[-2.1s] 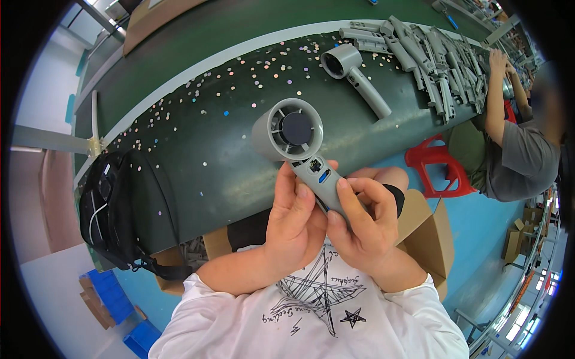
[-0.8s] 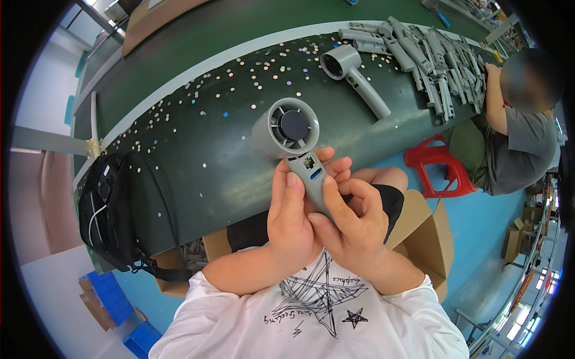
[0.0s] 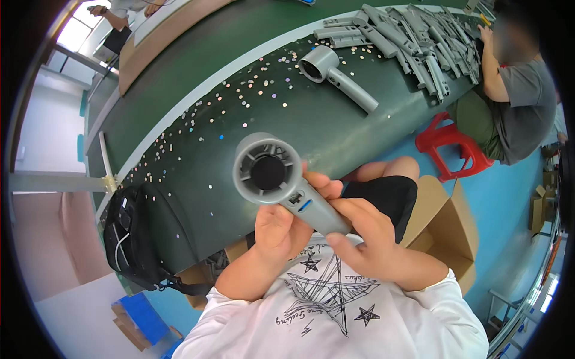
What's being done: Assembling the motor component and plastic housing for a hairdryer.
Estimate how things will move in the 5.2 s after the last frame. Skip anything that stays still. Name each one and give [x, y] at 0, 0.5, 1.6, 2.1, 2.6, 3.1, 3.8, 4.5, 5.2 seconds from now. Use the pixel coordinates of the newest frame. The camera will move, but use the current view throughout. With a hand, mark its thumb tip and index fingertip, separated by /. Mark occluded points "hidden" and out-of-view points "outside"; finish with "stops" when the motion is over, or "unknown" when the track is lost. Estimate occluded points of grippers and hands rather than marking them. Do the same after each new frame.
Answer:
gray hairdryer body with dark motor and blue battery: [286, 187] [271, 175] [288, 174] [292, 174] [285, 173] [294, 183] [310, 208] [312, 198] [317, 192]
gray plastic handle cover: [317, 212] [361, 221] [347, 198] [320, 199] [313, 197] [327, 206] [342, 226] [342, 214] [345, 208]
left hand: [275, 207]/[301, 162] [240, 192]/[280, 157] [275, 188]/[296, 154] [287, 194]/[305, 160] [287, 193]/[306, 154] [301, 205]/[281, 150] [321, 236]/[244, 181] [328, 226]/[251, 167] [325, 216]/[260, 168]
right hand: [326, 237]/[331, 204] [356, 250]/[360, 211] [351, 227]/[358, 186] [333, 222]/[342, 185] [324, 221]/[336, 187] [335, 237]/[337, 199] [344, 246]/[354, 219] [339, 234]/[355, 205] [341, 229]/[356, 203]

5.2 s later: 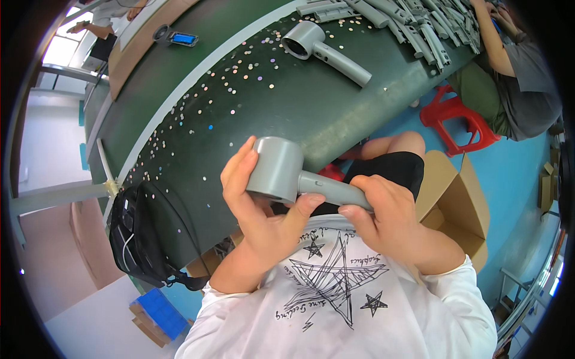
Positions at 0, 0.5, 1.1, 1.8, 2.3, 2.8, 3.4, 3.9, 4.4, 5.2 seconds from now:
gray hairdryer body with dark motor and blue battery: [299, 180] [274, 176] [212, 94] [149, 8] hidden hidden hidden hidden hidden hidden
gray plastic handle cover: [334, 195] [308, 190] [247, 104] [156, 9] hidden hidden hidden hidden hidden hidden
gray hairdryer body with white motor and blue battery: [173, 38] [173, 38] [173, 38] [162, 59] [225, 42] [275, 132] [279, 157] [284, 152] [283, 150] [276, 187]
gray plastic handle cover: hidden hidden hidden hidden hidden [324, 154] [309, 171] [311, 173] [313, 172] [313, 204]
left hand: [320, 202]/[245, 157] [307, 203]/[227, 145] [253, 115]/[190, 80] [173, 59]/[168, 63] [203, 47]/[228, 39] [262, 147]/[278, 116] [265, 177]/[284, 139] [270, 175]/[283, 137] [278, 178]/[284, 143] [293, 213]/[191, 160]
right hand: [339, 215]/[355, 186] [338, 214]/[316, 190] [270, 119]/[269, 90] outside [365, 22]/[374, 15] [337, 178]/[334, 140] [323, 199]/[312, 170] [323, 199]/[312, 175] [321, 200]/[309, 175] [327, 218]/[328, 178]

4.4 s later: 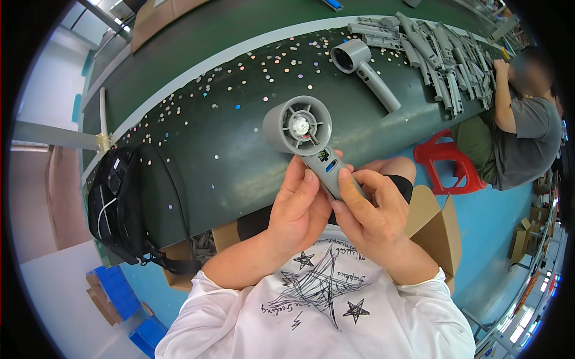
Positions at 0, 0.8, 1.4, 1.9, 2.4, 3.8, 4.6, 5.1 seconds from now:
gray hairdryer body with white motor and blue battery: [312, 148] [296, 181] [295, 184] [258, 51] outside outside hidden hidden
gray plastic handle cover: [335, 175] [329, 205] [330, 202] [289, 58] outside hidden hidden hidden
gray hairdryer body with dark motor and blue battery: [332, 4] [332, 4] [332, 4] [332, 4] [332, 4] [280, 140] [282, 148] [282, 147]
gray plastic handle cover: hidden hidden hidden hidden hidden [337, 125] [312, 169] [314, 169]
left hand: [307, 172]/[319, 140] [323, 207]/[226, 128] [328, 209]/[257, 144] [262, 48]/[211, 36] [255, 37]/[266, 44] [246, 146]/[273, 131] [269, 160]/[292, 133] [274, 164]/[297, 133]
right hand: [338, 203]/[339, 176] [341, 221]/[351, 183] [338, 215]/[353, 187] [290, 47]/[307, 57] outside [349, 122]/[338, 107] [329, 196]/[328, 171] [329, 198]/[329, 174]

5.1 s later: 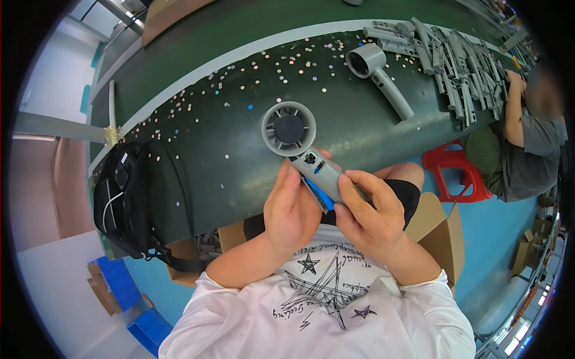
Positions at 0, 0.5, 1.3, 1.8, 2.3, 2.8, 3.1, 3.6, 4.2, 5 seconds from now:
gray hairdryer body with dark motor and blue battery: [301, 156] [300, 153] [284, 161] [304, 187] [312, 183] [322, 178] [319, 155] [335, 160] [315, 138] outside
gray plastic handle cover: [326, 175] [325, 175] [314, 191] [345, 211] [350, 202] [354, 201] [347, 174] [345, 168] [343, 162] outside
left hand: [287, 168]/[310, 137] [294, 172]/[316, 145] [285, 174]/[316, 148] [334, 226]/[241, 136] [337, 211]/[257, 144] [345, 210]/[283, 135] [337, 179]/[290, 102] [350, 202]/[372, 172] [335, 165]/[287, 88] [278, 42]/[283, 48]
right hand: [340, 204]/[341, 181] [337, 203]/[339, 179] [327, 228]/[337, 190] [350, 233]/[364, 202] [350, 219]/[367, 195] [350, 221]/[363, 196] [341, 192]/[348, 155] [317, 155]/[316, 127] [342, 181]/[349, 144] outside

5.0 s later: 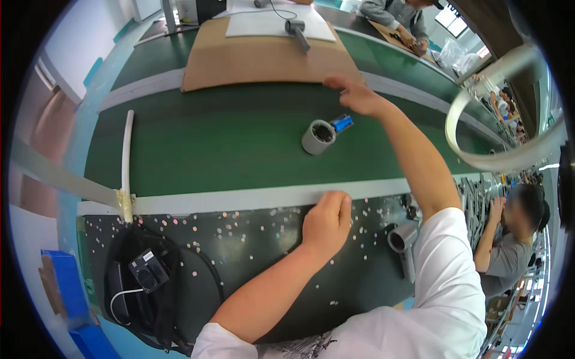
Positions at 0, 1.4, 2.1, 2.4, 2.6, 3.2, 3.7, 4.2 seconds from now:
gray hairdryer body with dark motor and blue battery: [325, 134] [307, 283] [328, 291] [331, 293] [335, 293] [331, 298] [333, 333] [332, 325]
gray plastic handle cover: hidden [373, 267] [356, 317] [354, 318] [353, 320] [349, 325] [361, 349] [358, 340]
left hand: [347, 197]/[345, 199] [311, 305]/[329, 289] [329, 315]/[345, 296] [334, 319]/[346, 299] [337, 320]/[349, 302] [341, 322]/[351, 299] [348, 357]/[329, 327] [348, 347]/[332, 328]
right hand: [339, 98]/[329, 79] [383, 273]/[384, 264] [353, 331]/[362, 323] [348, 332]/[358, 324] [347, 333]/[358, 327] [345, 340]/[359, 325] [354, 354]/[362, 338] [352, 347]/[361, 334]

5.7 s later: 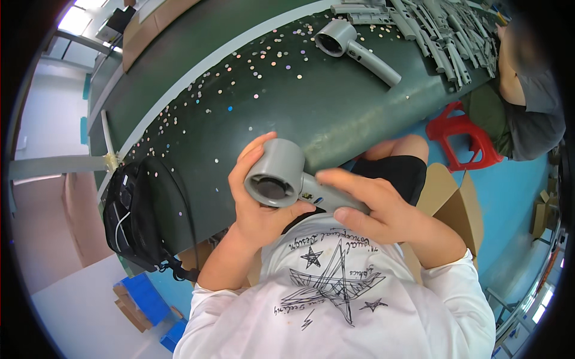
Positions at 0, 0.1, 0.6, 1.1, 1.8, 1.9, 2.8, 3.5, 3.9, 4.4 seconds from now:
gray hairdryer body with dark motor and blue battery: [298, 183] [302, 178] [320, 146] [276, 148] outside outside outside hidden hidden hidden
gray plastic handle cover: [331, 199] [335, 192] [326, 174] [316, 155] [293, 15] outside hidden hidden hidden hidden
gray hairdryer body with dark motor and blue battery: hidden hidden hidden hidden outside outside outside [311, 101] [282, 137] [288, 133]
left hand: [315, 211]/[256, 148] [317, 205]/[267, 141] [360, 188]/[365, 165] [295, 184]/[232, 111] [248, 60]/[237, 52] [263, 53]/[271, 59] [290, 73]/[291, 77] [286, 113]/[308, 102] [257, 146]/[297, 121] [272, 147]/[294, 118]
right hand: [339, 217]/[324, 176] [340, 209]/[326, 167] [306, 165]/[296, 136] [326, 174]/[314, 144] [286, 9]/[282, 22] outside outside [373, 3]/outside outside [350, 185]/[338, 165]

